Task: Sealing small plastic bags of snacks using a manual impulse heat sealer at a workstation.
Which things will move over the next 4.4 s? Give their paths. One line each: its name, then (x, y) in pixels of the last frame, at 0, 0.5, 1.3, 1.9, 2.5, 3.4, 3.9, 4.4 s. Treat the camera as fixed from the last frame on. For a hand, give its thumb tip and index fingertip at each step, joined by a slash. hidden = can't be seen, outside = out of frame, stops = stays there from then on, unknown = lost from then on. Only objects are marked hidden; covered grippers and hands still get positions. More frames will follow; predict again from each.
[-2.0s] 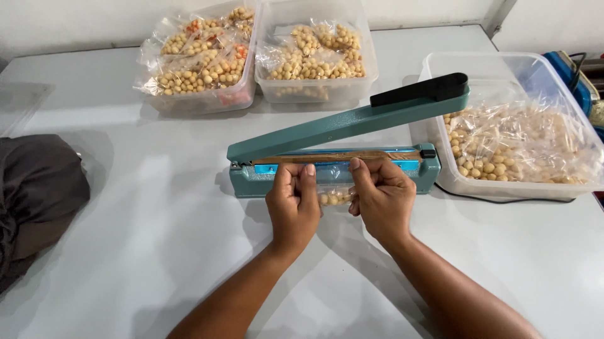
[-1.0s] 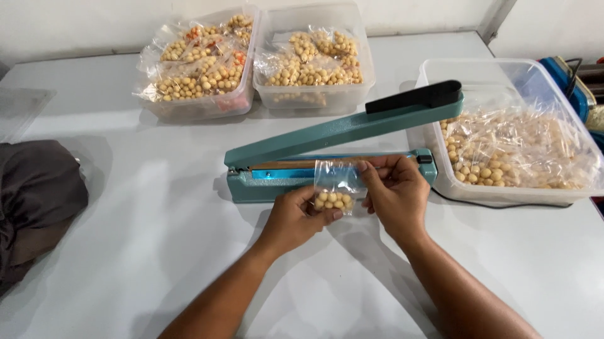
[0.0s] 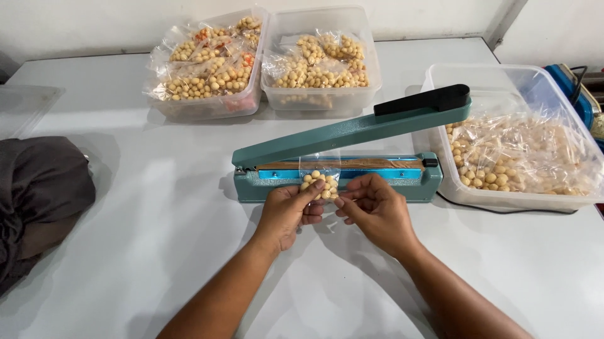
small clear bag of round snacks: (320, 179) (317, 176) (314, 176) (311, 176) (309, 177) stops
right hand: (338, 202)/(348, 190) (335, 199)/(338, 195) (394, 160)/(403, 135) (379, 149)/(405, 79) (378, 154)/(398, 88) (378, 166)/(402, 113) (376, 174)/(401, 124) (371, 180)/(402, 129)

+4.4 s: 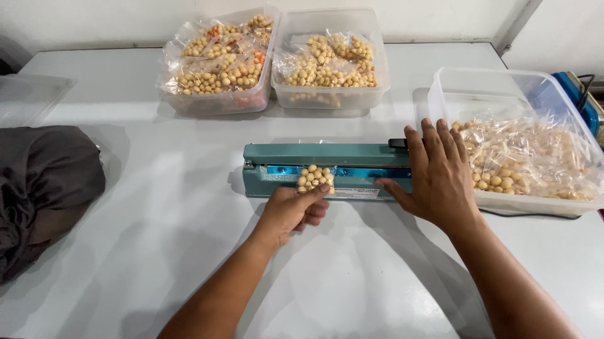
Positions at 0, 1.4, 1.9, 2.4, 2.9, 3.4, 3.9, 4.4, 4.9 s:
left hand: (329, 184)/(325, 205) (286, 169)/(309, 147) (284, 169)/(309, 146) (285, 167)/(310, 146) (286, 166)/(311, 146) (292, 170)/(312, 150) (307, 206)/(312, 150) (326, 210)/(312, 147) (330, 201)/(307, 146)
right hand: (378, 180)/(411, 130) (376, 189)/(412, 132) (377, 187)/(411, 131) (377, 187)/(413, 127) (377, 188)/(414, 130) (380, 186)/(413, 128) (381, 187)/(411, 128) (381, 188)/(412, 128) (377, 173)/(418, 113)

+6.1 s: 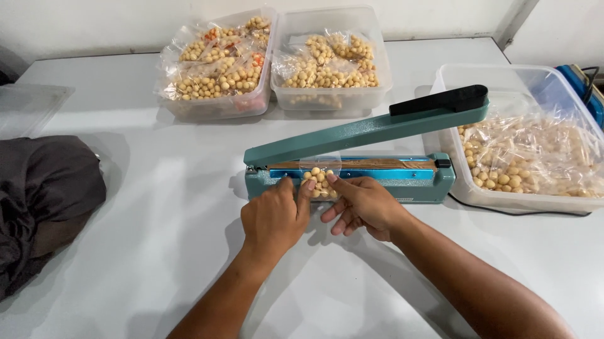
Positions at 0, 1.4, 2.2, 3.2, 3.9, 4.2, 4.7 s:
small clear bag of round snacks: (320, 178) (347, 182) (349, 187) (352, 198) (354, 193) stops
left hand: (310, 182)/(292, 200) (347, 207)/(338, 192) (345, 206)/(342, 196) (352, 220)/(342, 205) (345, 204)/(344, 196) (347, 207)/(343, 193) (343, 204)/(342, 199)
right hand: (328, 172)/(326, 193) (353, 205)/(356, 199) (358, 206)/(361, 194) (356, 209)/(358, 203) (363, 195)/(365, 189) (352, 205)/(360, 198) (350, 210)/(355, 201)

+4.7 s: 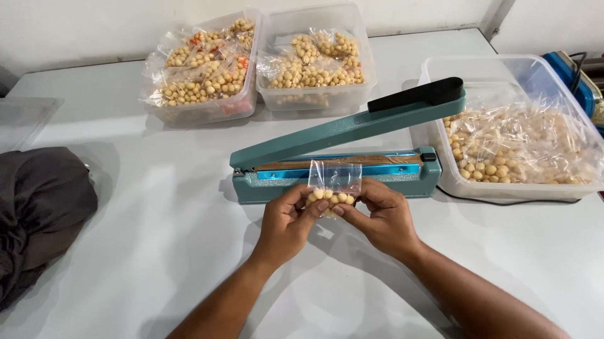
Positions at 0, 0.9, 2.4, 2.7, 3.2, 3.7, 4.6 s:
small clear bag of round snacks: (333, 188) (327, 208) (329, 205) (331, 208) (334, 208) (335, 209) (331, 215)
right hand: (333, 207)/(339, 198) (351, 189)/(349, 185) (337, 199)/(337, 191) (340, 200)/(340, 199) (340, 203)/(342, 200) (342, 199)/(342, 196) (335, 202)/(337, 202)

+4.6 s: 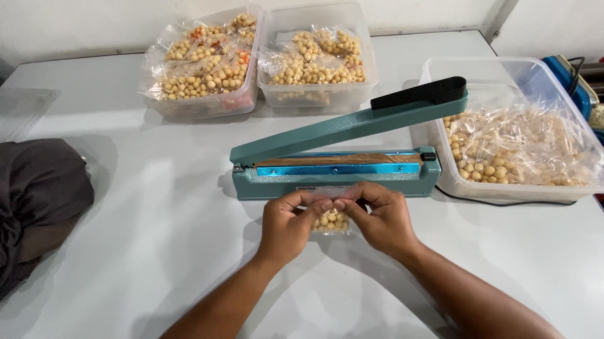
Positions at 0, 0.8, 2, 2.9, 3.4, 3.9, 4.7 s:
small clear bag of round snacks: (331, 213) (328, 199) (331, 217) stops
left hand: (330, 202)/(327, 200) (316, 186)/(317, 186) (322, 207)/(322, 218) (325, 219)/(319, 224) (320, 217)/(316, 223) (319, 215)/(315, 220) (322, 217)/(314, 216)
right hand: (336, 200)/(338, 200) (341, 191)/(339, 188) (332, 220)/(341, 214) (347, 215)/(350, 215) (346, 210)/(352, 211) stops

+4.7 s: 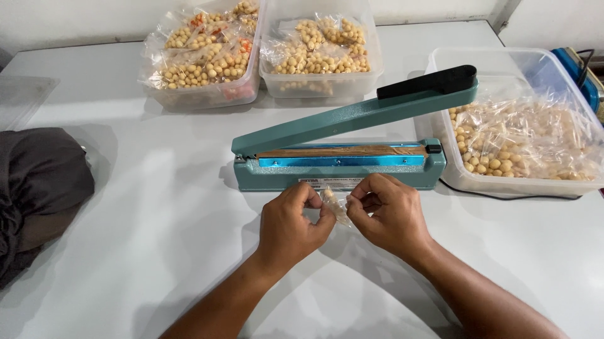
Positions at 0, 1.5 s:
small clear bag of round snacks: (335, 206) (328, 189)
left hand: (325, 209)/(317, 208) (332, 198)/(328, 189)
right hand: (353, 198)/(358, 200) (374, 187)/(360, 165)

